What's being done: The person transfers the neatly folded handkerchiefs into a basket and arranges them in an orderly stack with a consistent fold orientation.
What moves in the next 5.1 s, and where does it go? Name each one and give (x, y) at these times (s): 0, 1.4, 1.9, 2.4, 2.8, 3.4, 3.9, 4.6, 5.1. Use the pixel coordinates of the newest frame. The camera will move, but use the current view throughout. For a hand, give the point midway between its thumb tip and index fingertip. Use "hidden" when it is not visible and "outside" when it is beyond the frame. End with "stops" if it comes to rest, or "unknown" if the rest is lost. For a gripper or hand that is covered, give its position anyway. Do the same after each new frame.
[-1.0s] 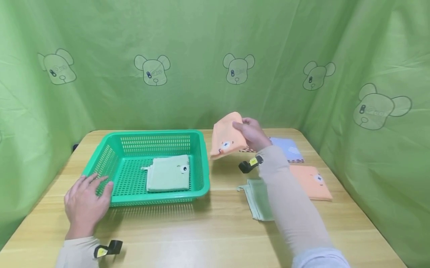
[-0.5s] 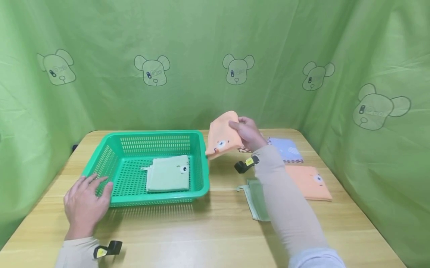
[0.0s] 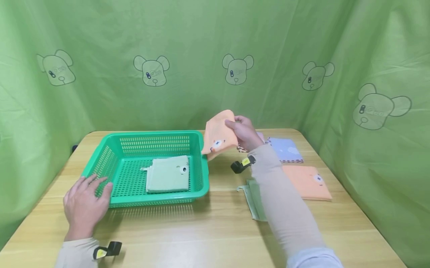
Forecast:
orange bear-face handkerchief: (220, 134) (202, 131) (197, 129) (192, 130) (188, 134) (181, 140) (173, 145) (166, 150) (162, 153)
right hand: (236, 121) (220, 119) (216, 116) (211, 116) (206, 121) (201, 128) (193, 132) (184, 138) (180, 142)

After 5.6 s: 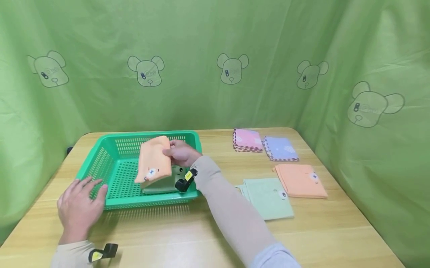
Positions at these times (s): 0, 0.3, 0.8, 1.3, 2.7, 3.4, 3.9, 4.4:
orange bear-face handkerchief: (155, 160) (161, 166) (163, 168) stops
right hand: (173, 150) (182, 158) (189, 156) (189, 153) (211, 135) (250, 134) (272, 139) (286, 141)

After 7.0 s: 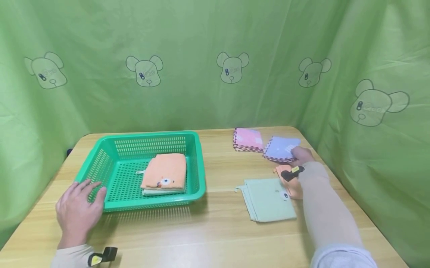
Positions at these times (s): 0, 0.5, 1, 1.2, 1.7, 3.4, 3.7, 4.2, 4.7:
blue handkerchief with checkered trim: (282, 149) (281, 148) (282, 148) (281, 147) (280, 145) (267, 139) (265, 137) (258, 136) (251, 135)
right hand: (303, 161) (300, 148) (300, 145) (299, 144) (299, 142) (285, 132) (281, 130) (275, 127) (269, 124)

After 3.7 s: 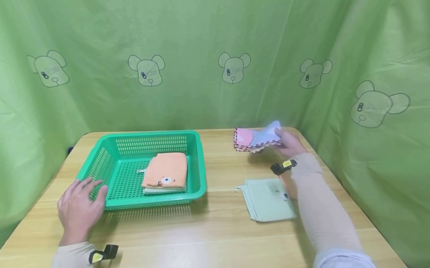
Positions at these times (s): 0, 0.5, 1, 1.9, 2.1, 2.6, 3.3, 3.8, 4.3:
blue handkerchief with checkered trim: (266, 136) (261, 135) (254, 134) (243, 130) (239, 130) (232, 129) (224, 130) (217, 130) (209, 133)
right hand: (282, 130) (276, 127) (270, 125) (258, 120) (254, 119) (248, 119) (239, 120) (232, 120) (225, 122)

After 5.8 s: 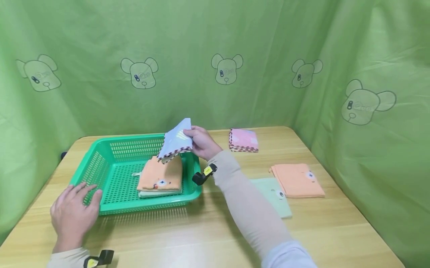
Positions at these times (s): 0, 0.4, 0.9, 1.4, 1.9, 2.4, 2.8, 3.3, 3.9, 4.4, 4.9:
blue handkerchief with checkered trim: (177, 141) (168, 144) (162, 153) (156, 162) (160, 166) (162, 167) stops
right hand: (194, 129) (186, 134) (179, 143) (174, 153) (181, 156) (177, 151) (177, 149) (177, 148) (185, 137) (205, 131) (228, 133)

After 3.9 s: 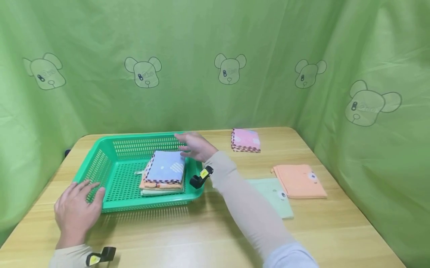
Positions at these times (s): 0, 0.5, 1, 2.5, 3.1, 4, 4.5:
right hand: (187, 136) (208, 131) (230, 133) (270, 140) (266, 142) (271, 145) (268, 152)

